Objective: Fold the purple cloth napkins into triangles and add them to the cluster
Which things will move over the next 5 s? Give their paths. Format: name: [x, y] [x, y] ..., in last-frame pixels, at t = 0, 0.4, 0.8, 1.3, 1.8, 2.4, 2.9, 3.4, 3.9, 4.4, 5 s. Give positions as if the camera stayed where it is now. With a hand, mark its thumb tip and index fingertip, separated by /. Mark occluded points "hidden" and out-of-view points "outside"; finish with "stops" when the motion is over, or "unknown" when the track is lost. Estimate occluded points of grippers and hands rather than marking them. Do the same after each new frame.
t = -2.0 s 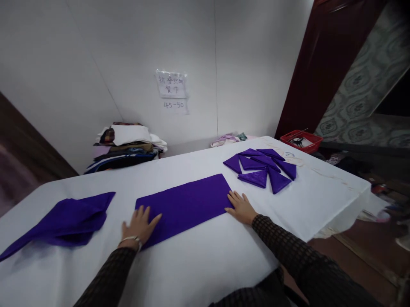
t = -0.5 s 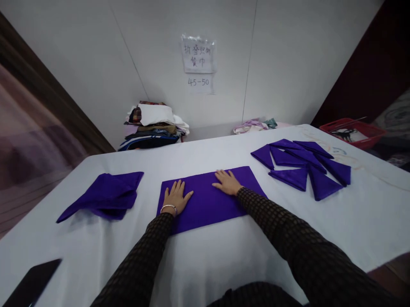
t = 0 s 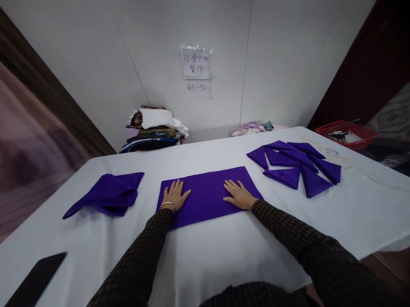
purple cloth napkin: [206, 195] [206, 195] [206, 195] [211, 202] [217, 239] [232, 210] [236, 207] stops
right hand: [225, 195]/[225, 183] [239, 195]/[241, 183] [230, 223]/[226, 207] [211, 242]/[204, 220] [215, 296]/[202, 303] [252, 203]/[251, 199] [256, 198]/[254, 193] [257, 198]/[257, 198] [258, 202]/[263, 206] [255, 202]/[259, 206] [248, 215]/[249, 198]

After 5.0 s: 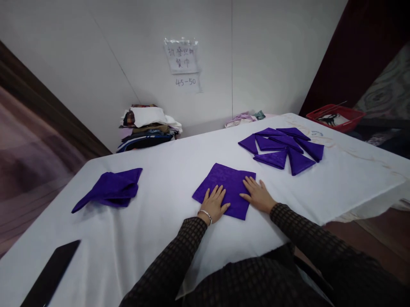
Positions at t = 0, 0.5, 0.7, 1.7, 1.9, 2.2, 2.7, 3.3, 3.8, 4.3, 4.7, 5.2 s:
left hand: [229, 204]/[226, 189] [224, 198]/[216, 185] unknown
right hand: [239, 195]/[241, 181] [239, 194]/[239, 181] [238, 193]/[237, 180] [224, 168]/[223, 169] [223, 168]/[221, 166] [224, 169]/[220, 165] [223, 169]/[220, 164] [213, 173]/[214, 164] [221, 190]/[220, 176] [227, 194]/[223, 182] [237, 185]/[235, 173] [236, 218]/[228, 199]

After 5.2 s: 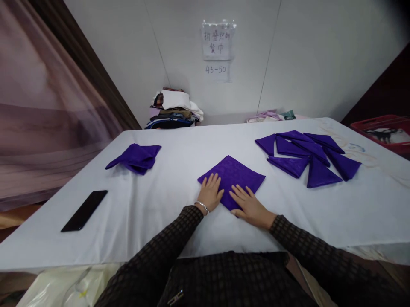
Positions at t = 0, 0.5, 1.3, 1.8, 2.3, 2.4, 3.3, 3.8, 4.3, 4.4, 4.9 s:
left hand: [223, 191]/[221, 179] [207, 181]/[200, 173] [232, 213]/[233, 191] [224, 203]/[236, 200] [218, 204]/[229, 202] [217, 205]/[228, 200] unknown

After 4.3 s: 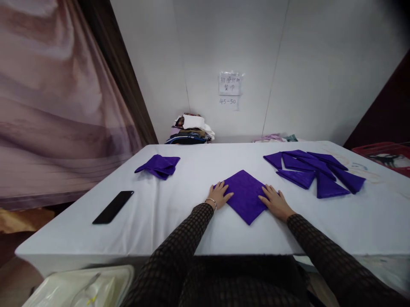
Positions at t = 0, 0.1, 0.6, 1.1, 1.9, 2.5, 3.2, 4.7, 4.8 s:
purple cloth napkin: [245, 195] [245, 195] [245, 193] [237, 187] [231, 185] [230, 186] [224, 183] [240, 195] [240, 195]
left hand: [233, 195]/[228, 186] [231, 199]/[229, 188] [223, 199]/[230, 192] [213, 187]/[218, 182] [213, 179]/[213, 170] [226, 199]/[236, 198] [214, 196]/[220, 192] [247, 226]/[252, 213] [246, 223]/[250, 213]
right hand: [259, 197]/[260, 188] [260, 199]/[260, 189] [258, 222]/[247, 206] [254, 217]/[247, 203] [250, 212]/[247, 199] [249, 179]/[248, 171] [250, 181]/[253, 178] [256, 212]/[254, 208] [256, 209]/[253, 205]

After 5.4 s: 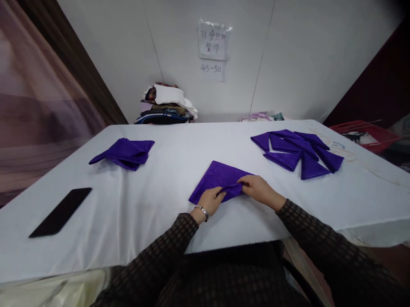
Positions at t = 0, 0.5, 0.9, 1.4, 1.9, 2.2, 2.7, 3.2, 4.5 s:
purple cloth napkin: [222, 181] [221, 180] [222, 179] [217, 179] [215, 178] [215, 179] [214, 178] [216, 178] [218, 176]
left hand: [225, 193]/[228, 195] [227, 192]/[223, 197] [206, 197]/[202, 183] [195, 198]/[198, 186] [197, 199]/[198, 187] [198, 199]/[197, 187] [191, 203]/[193, 191] [193, 202]/[192, 202] [217, 175]/[215, 165]
right hand: [243, 187]/[235, 186] [234, 182]/[234, 184] [227, 170]/[229, 170] [220, 167]/[220, 168] [216, 165]/[216, 164] [216, 166]/[216, 162] [216, 165]/[216, 161] [216, 165]/[216, 161] [212, 165]/[212, 158]

